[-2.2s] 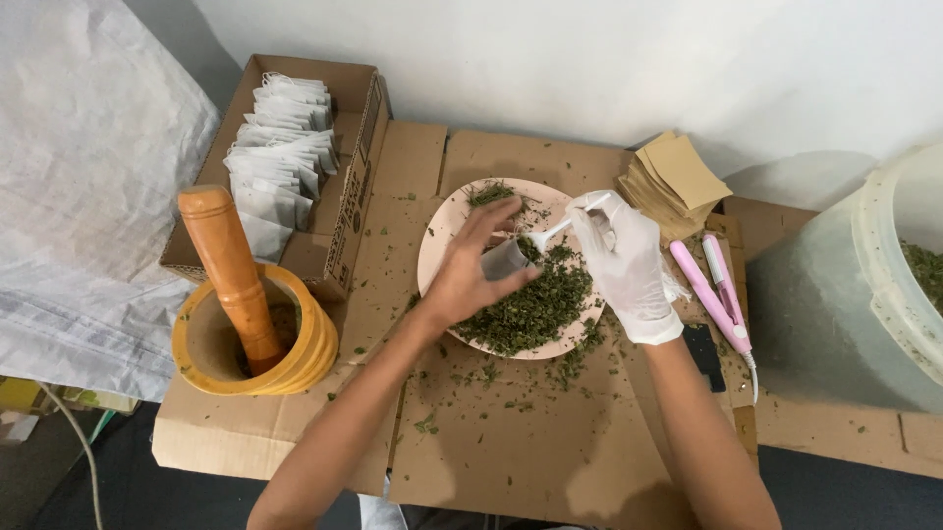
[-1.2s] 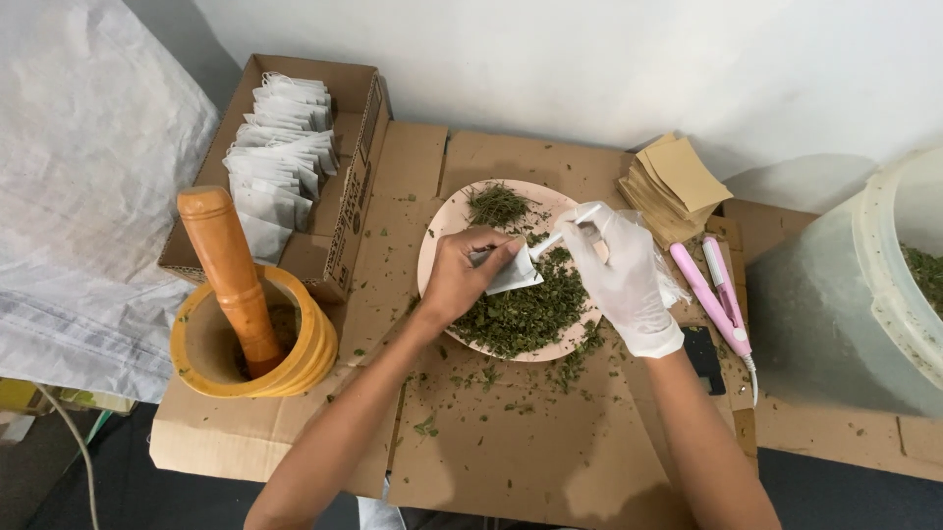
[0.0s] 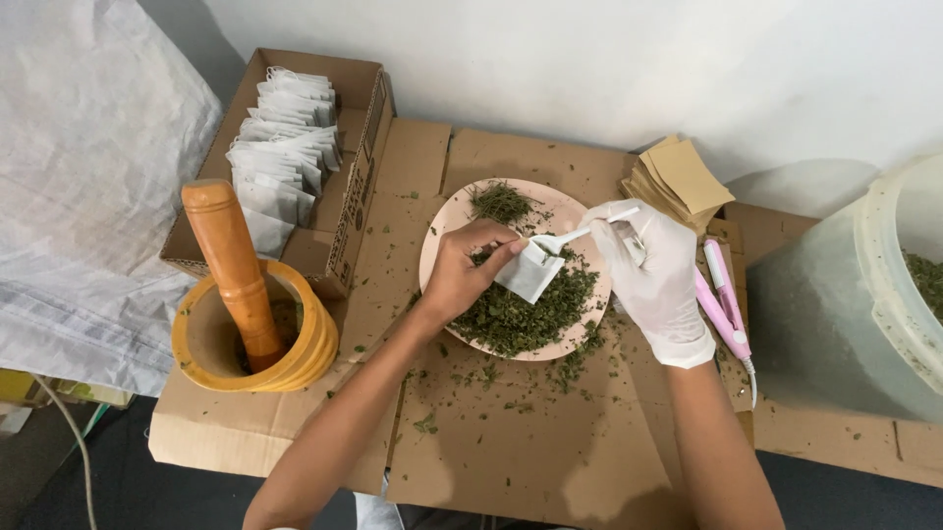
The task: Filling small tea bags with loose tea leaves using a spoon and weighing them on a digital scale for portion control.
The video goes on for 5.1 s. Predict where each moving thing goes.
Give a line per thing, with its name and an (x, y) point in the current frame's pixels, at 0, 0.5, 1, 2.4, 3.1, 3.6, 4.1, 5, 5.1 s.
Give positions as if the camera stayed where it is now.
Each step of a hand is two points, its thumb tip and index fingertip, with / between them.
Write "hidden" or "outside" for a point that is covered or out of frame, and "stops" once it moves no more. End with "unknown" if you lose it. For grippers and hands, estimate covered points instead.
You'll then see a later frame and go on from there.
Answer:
white tea bag: (529, 272) (539, 274) (535, 257) (528, 241) (522, 258) (525, 262) (527, 248) (525, 259) (531, 253)
white plastic spoon: (576, 234) (570, 245) (598, 220) (554, 287) stops
left hand: (518, 242)/(525, 243) (521, 264)/(529, 258) (518, 240)/(527, 237) (507, 228)/(520, 224) (528, 255)/(518, 240) (530, 260)/(520, 259) (536, 266)/(536, 239) (527, 247)/(522, 266) (519, 243)/(526, 259)
right hand: (597, 215)/(585, 220) (573, 236)/(567, 234) (634, 211)/(625, 210) (539, 237)/(545, 235) (545, 243)/(547, 241) (536, 243)/(535, 240) (545, 231)/(547, 217) (545, 239)/(549, 234) (546, 237)/(550, 231)

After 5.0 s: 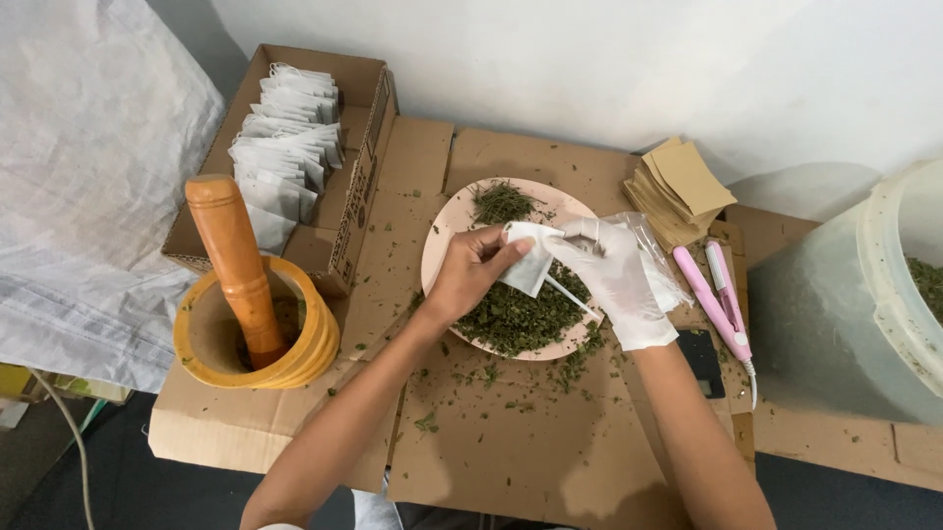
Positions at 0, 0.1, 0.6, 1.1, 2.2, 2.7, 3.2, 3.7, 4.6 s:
white tea bag: (529, 258) (535, 252) (536, 257) (532, 250) (535, 257) (532, 260) (536, 247) stops
left hand: (531, 246)/(525, 264) (523, 242)/(529, 258) (532, 259)/(542, 255) (538, 274)/(543, 259) (533, 250)/(533, 259) (525, 245)/(524, 267) (534, 277)/(539, 255) (520, 236)/(533, 228) (512, 231)/(520, 234)

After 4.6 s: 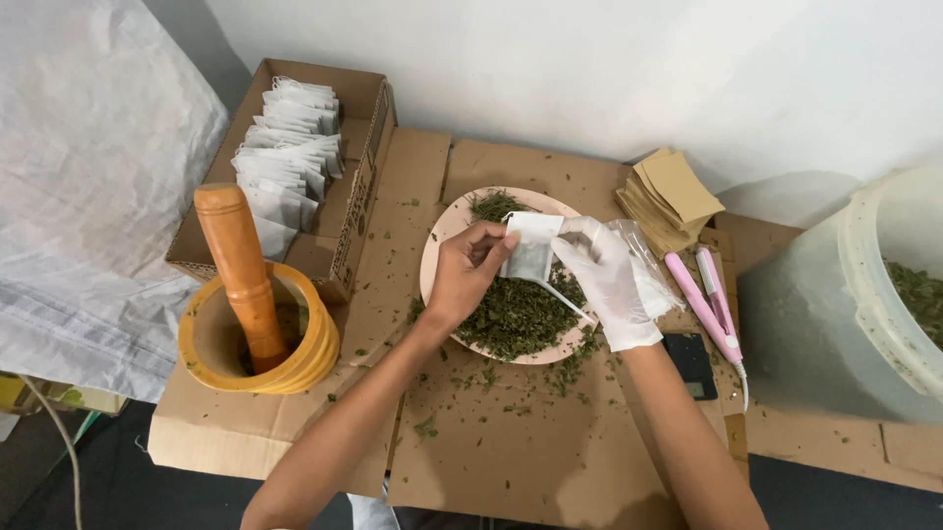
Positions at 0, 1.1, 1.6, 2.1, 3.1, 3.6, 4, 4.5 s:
white tea bag: (530, 246) (660, 325) (649, 331) stops
left hand: (510, 237)/(517, 240) (647, 310)/(646, 313) (632, 313)/(633, 321) stops
right hand: (550, 240)/(551, 231) (738, 399)/(719, 390) (692, 388)/(732, 375) (667, 384)/(716, 377) (662, 389)/(714, 376) (663, 388)/(725, 361) (644, 369)/(694, 334) (656, 374)/(707, 344)

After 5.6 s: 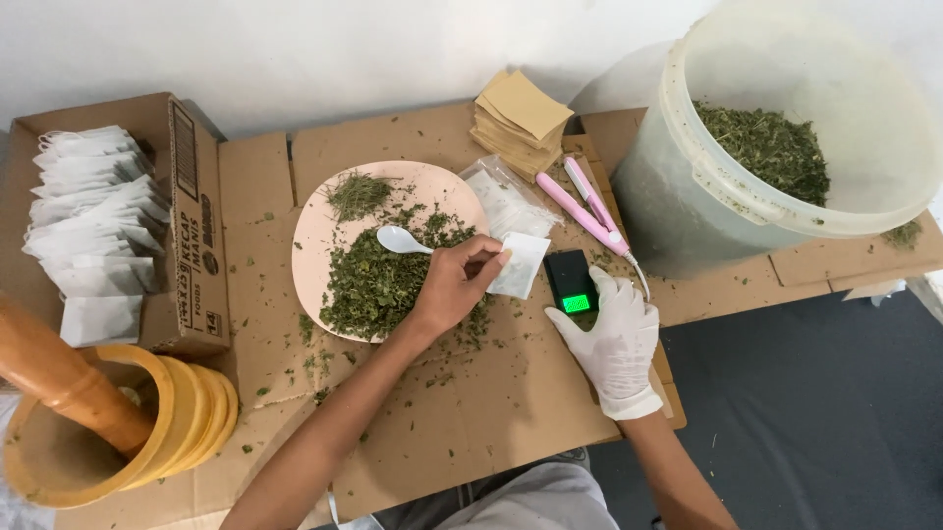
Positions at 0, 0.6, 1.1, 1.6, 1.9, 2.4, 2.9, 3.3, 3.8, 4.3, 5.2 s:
white tea bag: (517, 265) (518, 265) (516, 266) (515, 265) (515, 266) (515, 266) (517, 267) (559, 260) (587, 264) stops
left hand: (502, 252)/(505, 261) (502, 254)/(505, 261) (499, 254)/(503, 263) (499, 253)/(503, 263) (499, 255)/(503, 264) (498, 255)/(504, 265) (500, 255)/(505, 264) (548, 244)/(550, 251) (581, 247)/(585, 247) (562, 223)/(569, 217) (511, 259)/(531, 240)
right hand: (548, 313)/(593, 269) (533, 332)/(543, 283) (634, 285)/(627, 291) (632, 287)/(600, 303) (639, 285)/(603, 302) (640, 285)/(605, 303) (639, 288)/(613, 289) (615, 277)/(613, 244) (606, 270)/(609, 262) (626, 264)/(633, 262) (635, 263)/(635, 268)

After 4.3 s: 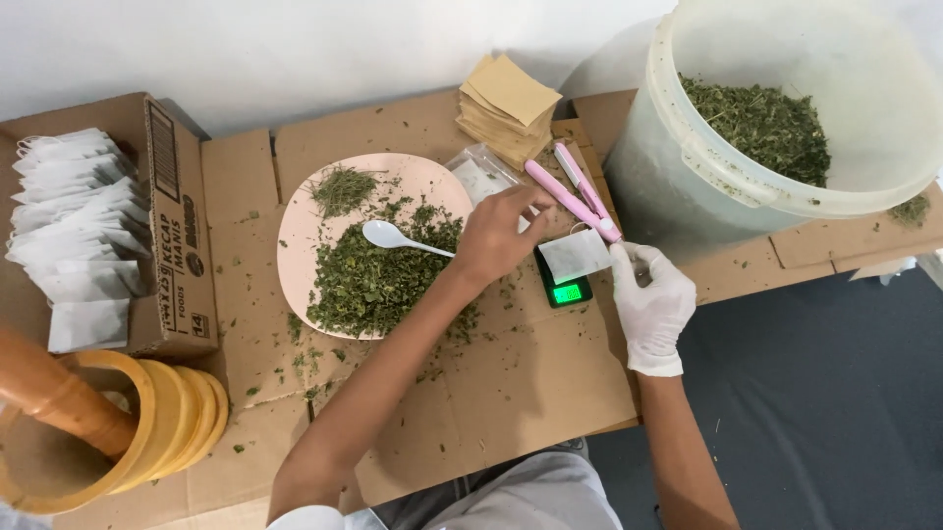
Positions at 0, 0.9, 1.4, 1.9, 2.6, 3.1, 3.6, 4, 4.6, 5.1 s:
white tea bag: (575, 256) (575, 256) (571, 258) (472, 250) (349, 229) (345, 234) (370, 250) (377, 255) (368, 209) (371, 214)
white plastic spoon: (411, 243) (411, 243) (411, 243) (411, 243) (412, 235) (406, 164) (411, 185) (407, 220) (403, 189) (400, 191)
left hand: (547, 212)/(555, 205) (498, 250)/(517, 230) (504, 247)/(520, 229) (455, 247)/(466, 238) (333, 215)/(345, 225) (329, 222)/(340, 224) (356, 238)/(365, 244) (364, 238)/(378, 243) (347, 228)/(334, 200) (341, 226)/(342, 204)
right hand: (616, 252)/(623, 250) (625, 251)/(626, 255) (598, 256)/(608, 241) (488, 227)/(480, 207) (430, 237)/(435, 231) (415, 174)/(418, 159) (429, 183)/(428, 174) (411, 217)/(412, 214) (417, 188)/(411, 178) (412, 186)/(405, 177)

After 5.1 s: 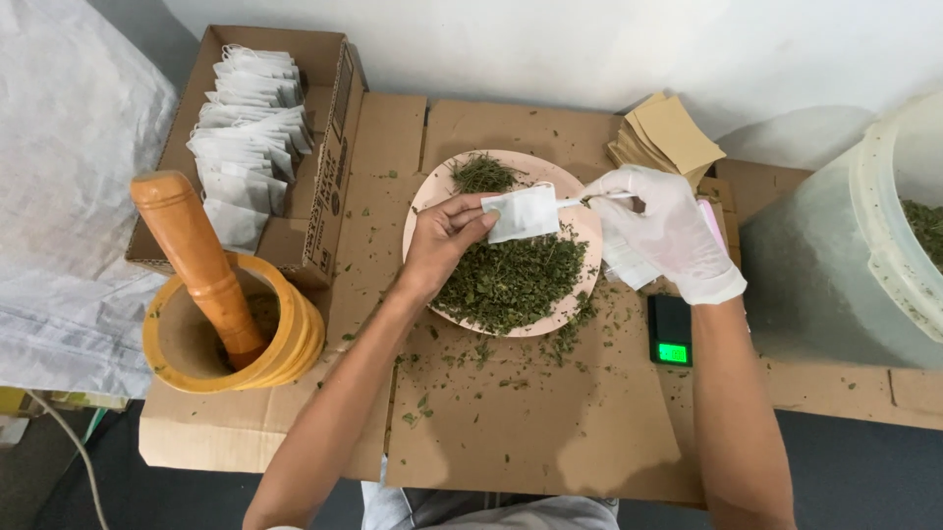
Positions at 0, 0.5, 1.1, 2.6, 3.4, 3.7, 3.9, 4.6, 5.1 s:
white tea bag: (520, 213) (520, 216) (511, 228) (506, 229) (501, 227) (496, 220) (495, 214) (479, 203) (486, 202)
white plastic spoon: (570, 203) (567, 204) (560, 219) (552, 223) (550, 224) (564, 221) (575, 213) (582, 200) (562, 219)
left hand: (495, 217)/(501, 196) (494, 210)/(503, 193) (485, 205)/(495, 189) (479, 205)/(490, 188) (474, 198)/(487, 184) (466, 198)/(479, 186) (463, 197)/(474, 184) (445, 186)/(455, 171) (468, 199)/(472, 196)
right hand: (588, 204)/(584, 193) (586, 207)/(582, 194) (570, 224)/(569, 206) (563, 224)/(561, 208) (564, 227)/(560, 215) (580, 219)/(576, 210) (594, 214)/(589, 207) (599, 211)/(598, 191) (576, 224)/(573, 205)

